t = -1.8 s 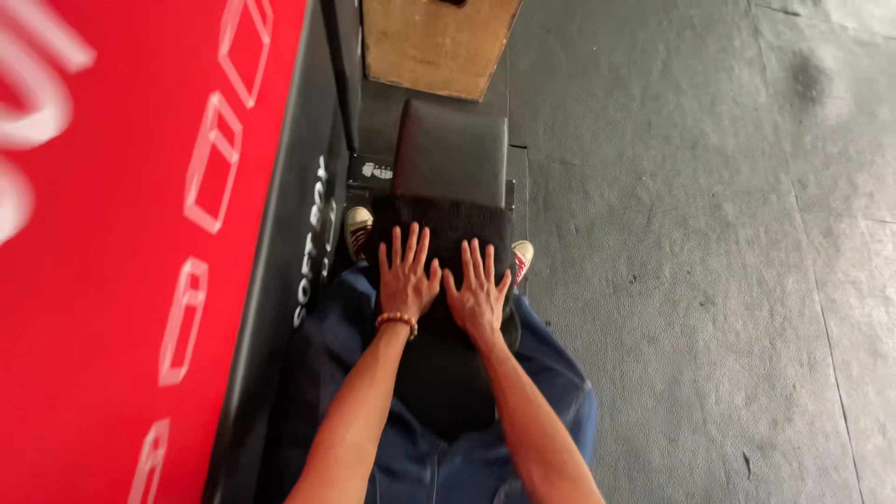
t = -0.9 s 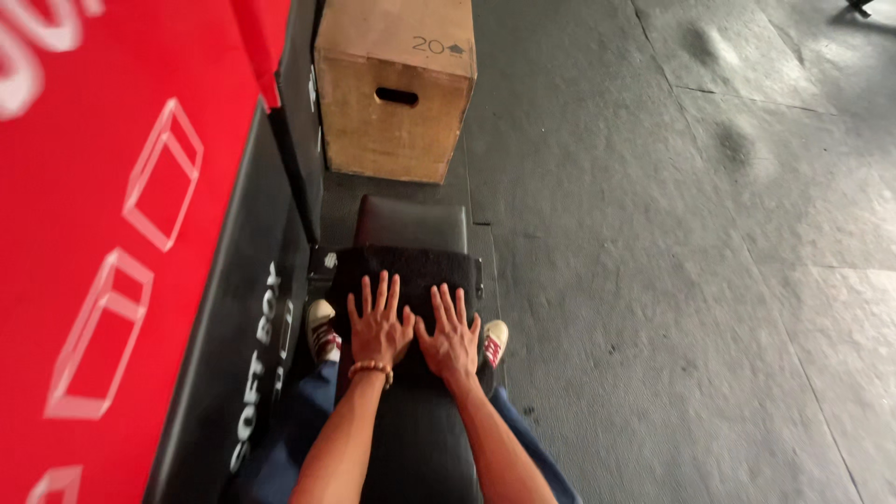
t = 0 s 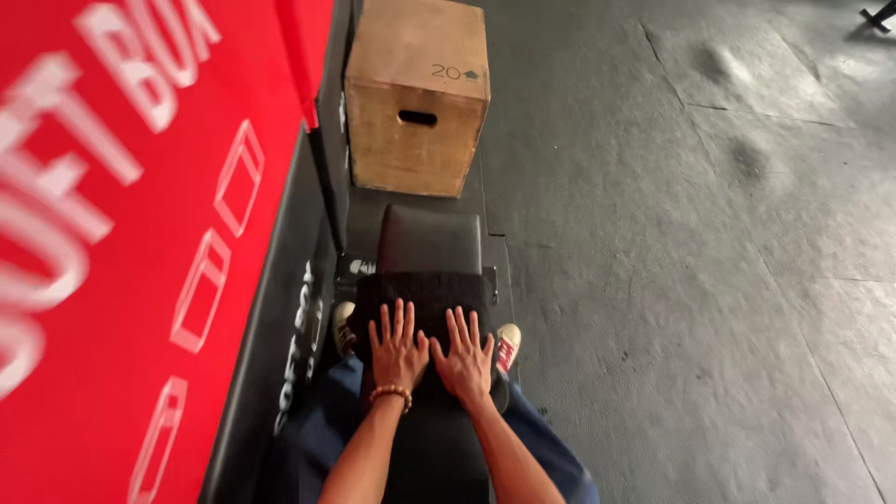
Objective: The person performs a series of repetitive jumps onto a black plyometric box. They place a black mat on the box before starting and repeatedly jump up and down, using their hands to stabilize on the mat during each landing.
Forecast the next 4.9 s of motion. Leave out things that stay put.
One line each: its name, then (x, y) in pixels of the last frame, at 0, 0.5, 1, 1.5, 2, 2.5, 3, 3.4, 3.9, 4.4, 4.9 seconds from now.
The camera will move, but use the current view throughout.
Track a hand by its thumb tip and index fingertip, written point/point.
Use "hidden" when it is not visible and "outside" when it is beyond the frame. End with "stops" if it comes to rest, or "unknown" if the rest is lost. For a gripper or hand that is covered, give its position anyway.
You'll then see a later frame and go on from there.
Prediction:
black towel: (426, 336) (423, 448) (422, 330) (430, 243) (425, 316) (422, 436) (418, 367) (425, 240) (427, 253) (414, 378) (413, 428)
left hand: (419, 334)/(409, 302) (414, 449)/(401, 408) (423, 332)/(414, 295) (429, 220)/(418, 202) (423, 310)/(414, 280) (419, 440)/(407, 400) (419, 370)/(409, 331) (423, 230)/(414, 207) (423, 244)/(414, 219) (417, 378)/(404, 342) (415, 429)/(403, 389)
right hand: (430, 341)/(447, 310) (423, 466)/(445, 424) (433, 340)/(451, 309) (437, 225)/(452, 209) (432, 318)/(450, 290) (428, 456)/(451, 413) (429, 382)/(446, 344) (432, 236)/(446, 215) (434, 251)/(450, 229) (427, 390)/(448, 354) (425, 443)/(446, 401)

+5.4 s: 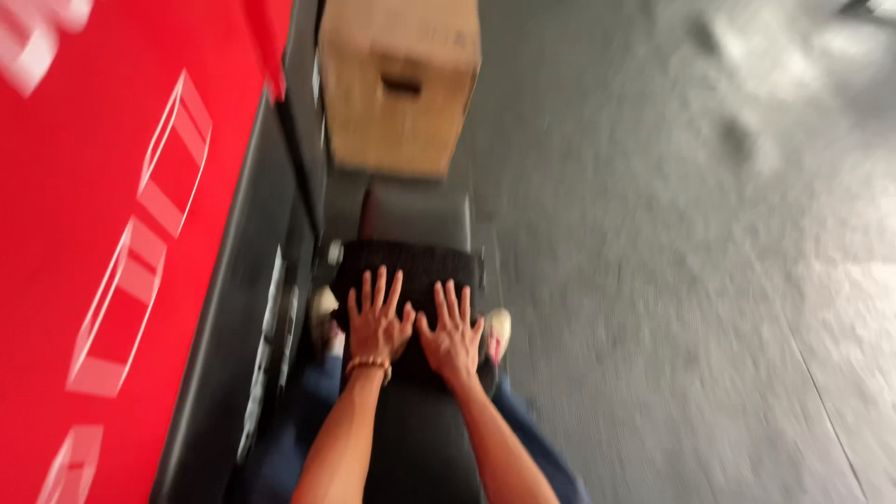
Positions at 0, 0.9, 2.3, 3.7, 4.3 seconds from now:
black towel: (410, 308) (410, 267) (415, 360) (415, 273) (399, 334)
left hand: (409, 307)/(401, 271) (406, 261)/(394, 231) (409, 355)/(398, 319) (410, 279)/(391, 250) (406, 342)/(394, 378)
right hand: (419, 317)/(436, 284) (417, 268)/(434, 241) (421, 366)/(438, 327) (426, 282)/(437, 251) (404, 327)/(363, 336)

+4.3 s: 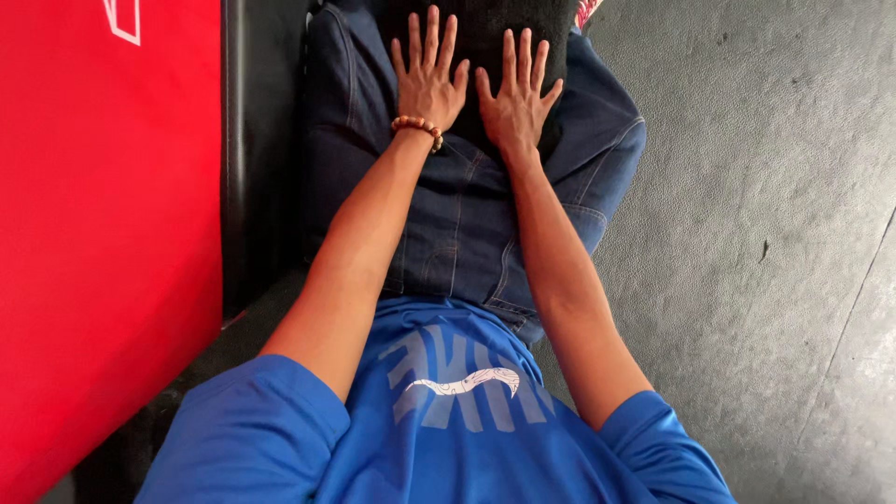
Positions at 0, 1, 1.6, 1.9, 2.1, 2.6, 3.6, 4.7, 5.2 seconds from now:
black towel: (473, 59) (414, 51) (454, 135) (454, 126) (443, 103) (492, 204) outside (452, 97) (497, 233)
left hand: (463, 59)/(448, 10) (424, 48)/(458, 65) (478, 154)/(504, 168) (474, 142)/(501, 159) (458, 107)/(486, 129) (504, 204)/(531, 226) outside (462, 105)/(488, 122) (512, 248)/(546, 264)
right hand: (472, 67)/(504, 27) (404, 50)/(420, 90) (452, 148)/(457, 178) (446, 135)/(452, 169) (430, 100)/(438, 141) (484, 202)/(483, 243) outside/(352, 11) (446, 105)/(451, 140) (496, 250)/(489, 292)

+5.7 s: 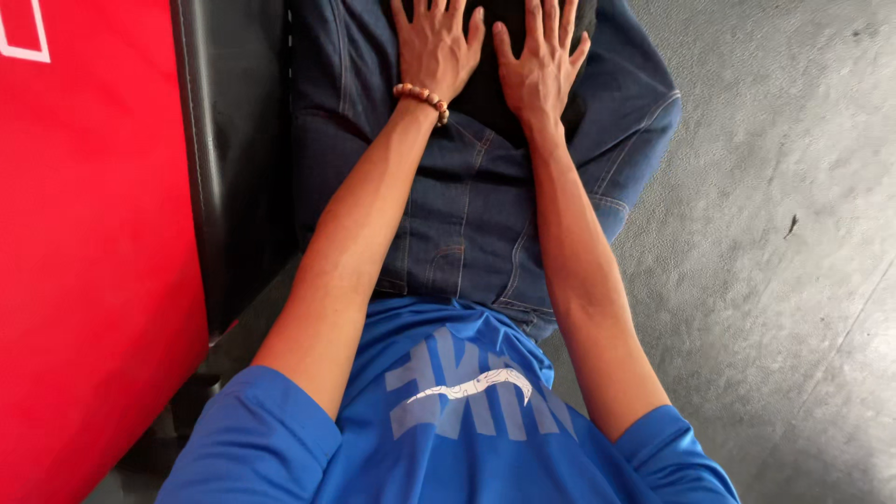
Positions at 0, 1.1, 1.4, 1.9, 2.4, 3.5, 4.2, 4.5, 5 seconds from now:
black towel: (490, 45) (414, 365) (417, 355) outside outside (412, 372) outside outside outside
left hand: (481, 12)/outside (403, 344)/(391, 314) (406, 330)/(396, 311) outside outside (388, 320)/(357, 305) outside outside outside
right hand: (495, 29)/outside (421, 357)/(432, 326) (430, 340)/(444, 321) outside outside (438, 331)/(472, 321) outside outside outside

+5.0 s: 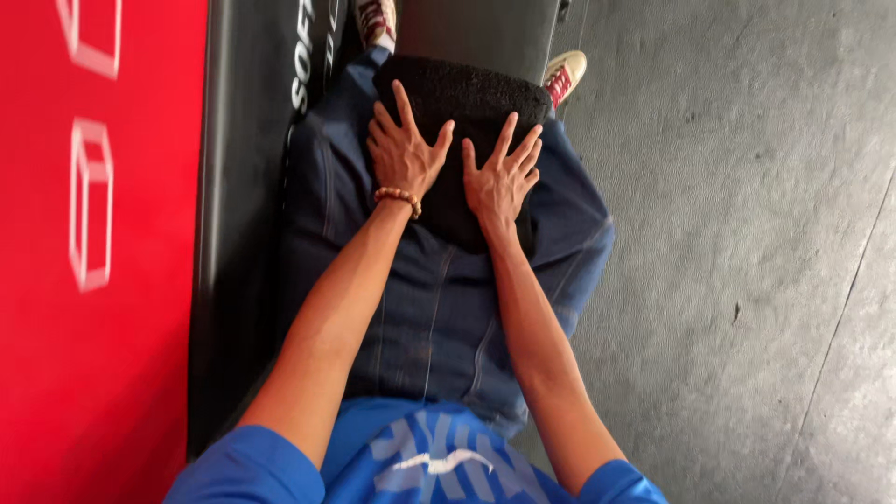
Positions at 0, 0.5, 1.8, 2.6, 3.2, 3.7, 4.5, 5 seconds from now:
black towel: (458, 146) outside (464, 146) outside outside (477, 70) (474, 138) outside
left hand: (451, 119)/(394, 80) outside (447, 124)/(409, 84) outside outside (448, 31)/outside (448, 104)/(414, 61) outside
right hand: (466, 140)/(517, 113) outside (483, 141)/(533, 115) outside outside (509, 52)/(549, 15) (507, 127)/(550, 97) outside

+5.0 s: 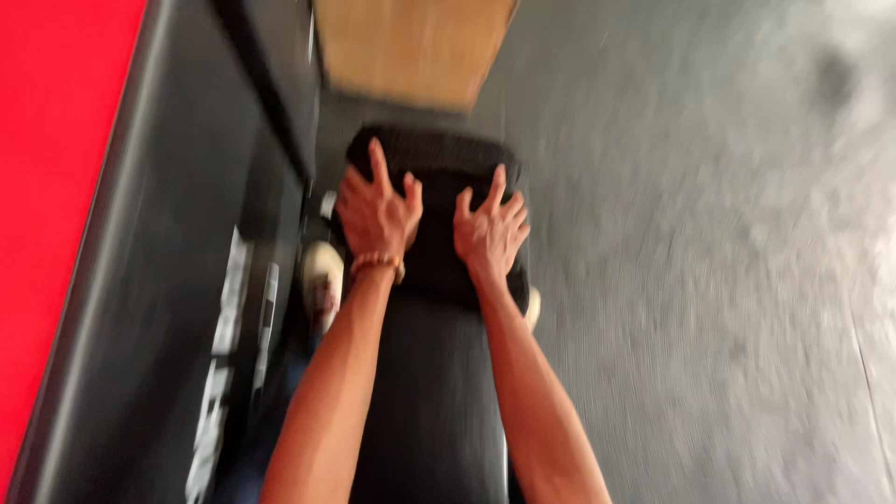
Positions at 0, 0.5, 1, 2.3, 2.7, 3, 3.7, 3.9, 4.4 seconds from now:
black towel: (433, 214) (437, 197) (426, 413) (433, 197) (445, 188) (431, 308) outside (415, 450) (434, 171)
left hand: (408, 178)/(374, 143) (413, 150)/(391, 142) (393, 378)/(359, 352) (429, 166)/(389, 136) (434, 145)/(411, 135) (408, 281)/(378, 245) (412, 498)/(370, 454) (407, 426)/(369, 384) (429, 144)/(393, 124)
right hand: (468, 194)/(503, 169) (471, 170)/(494, 157) (463, 378)/(497, 350) (444, 181)/(477, 157) (468, 163)/(486, 153) (450, 297)/(478, 259) outside/(448, 469) (417, 457)/(442, 406) (445, 153)/(470, 138)

